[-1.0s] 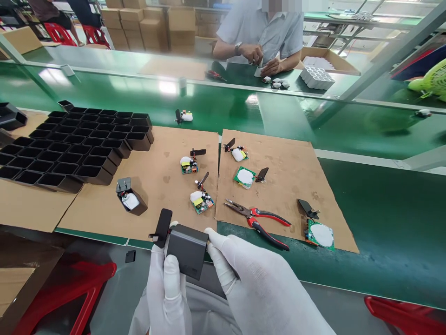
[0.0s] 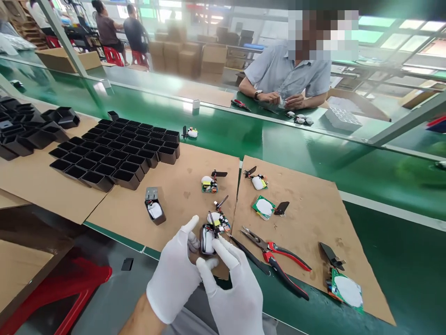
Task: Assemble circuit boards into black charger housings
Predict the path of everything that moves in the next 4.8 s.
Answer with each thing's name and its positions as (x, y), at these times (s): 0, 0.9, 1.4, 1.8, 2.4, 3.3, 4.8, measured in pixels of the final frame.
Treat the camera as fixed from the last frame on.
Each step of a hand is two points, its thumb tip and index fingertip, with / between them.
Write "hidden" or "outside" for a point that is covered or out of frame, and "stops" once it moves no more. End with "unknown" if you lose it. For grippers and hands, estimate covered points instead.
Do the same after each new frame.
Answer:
left hand: (212, 251)/(198, 218) (212, 253)/(209, 231) (207, 241)/(210, 226) (211, 245)/(209, 223) (206, 243)/(211, 218) (208, 245)/(210, 233) (206, 238)/(208, 232)
right hand: (211, 256)/(217, 240) (224, 235)/(209, 220) (206, 235)/(216, 250) (223, 250)/(215, 231) (217, 263)/(203, 245) (217, 267)/(203, 247) (215, 256)/(204, 240)

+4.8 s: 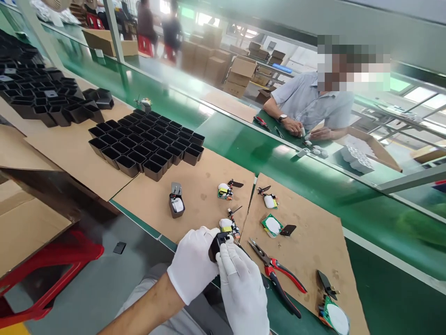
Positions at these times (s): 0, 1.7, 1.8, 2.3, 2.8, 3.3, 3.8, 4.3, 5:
black charger housing with circuit board and plug cap: (218, 247) (234, 266) (219, 252) (213, 254) (212, 251) (213, 253) (215, 251) (212, 246) (214, 243)
left hand: (215, 243)/(218, 237) (221, 277)/(228, 247) (215, 263)/(222, 239) (210, 260)/(221, 231) (215, 260)/(223, 234) (216, 261)/(226, 234) (217, 260)/(223, 243) (208, 253)/(221, 230) (207, 246)/(219, 230)
right hand: (222, 261)/(219, 244) (236, 268)/(243, 259) (227, 262)/(229, 257) (221, 257)/(225, 254) (224, 259)/(219, 255) (221, 256)/(218, 245) (225, 259)/(217, 246) (218, 251)/(218, 238) (215, 252)/(215, 238)

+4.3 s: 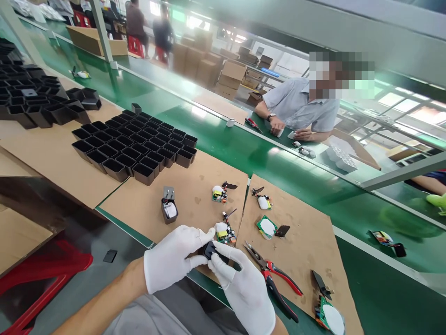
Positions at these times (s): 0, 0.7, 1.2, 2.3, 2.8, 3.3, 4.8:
left hand: (205, 258)/(217, 234) (203, 251)/(215, 234) (205, 250)/(216, 234) (203, 261)/(209, 243) (202, 255)/(204, 239) (202, 249)/(205, 239) (177, 244)/(191, 229)
right hand: (215, 256)/(214, 242) (212, 258)/(211, 243) (216, 261)/(209, 248) (208, 263)/(206, 253) (209, 265)/(213, 249) (204, 260)/(207, 246) (210, 253)/(211, 242)

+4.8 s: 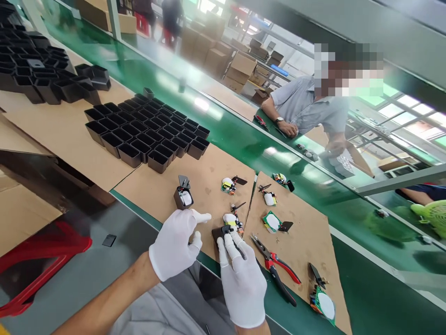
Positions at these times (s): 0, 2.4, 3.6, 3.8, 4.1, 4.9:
black charger housing with circuit board and plug cap: (221, 241) (234, 269) (262, 309) (238, 279) (225, 248) (225, 244)
left hand: (192, 233)/(207, 221) (247, 290)/(232, 244) outside/(267, 292) (253, 294)/(244, 261) (219, 244)/(221, 231) (199, 235)/(209, 227)
right hand: (223, 244)/(225, 234) (220, 275)/(228, 253) (287, 285)/(261, 268) (270, 279)/(265, 263) (227, 259)/(232, 244) (227, 250)/(219, 241)

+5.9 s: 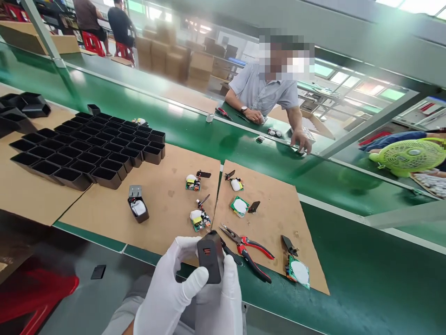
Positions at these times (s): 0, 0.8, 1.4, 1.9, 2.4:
black charger housing with circuit board and plug cap: (210, 259) (209, 274) (205, 271) (194, 266) (185, 254)
left hand: (208, 265)/(202, 249) (209, 284)/(192, 271) (205, 282)/(187, 276) (191, 275)/(174, 274) (187, 256)/(162, 260)
right hand: (226, 262)/(205, 251) (238, 257)/(241, 245) (225, 239)/(232, 234) (247, 248)/(252, 245) (226, 252)/(229, 248)

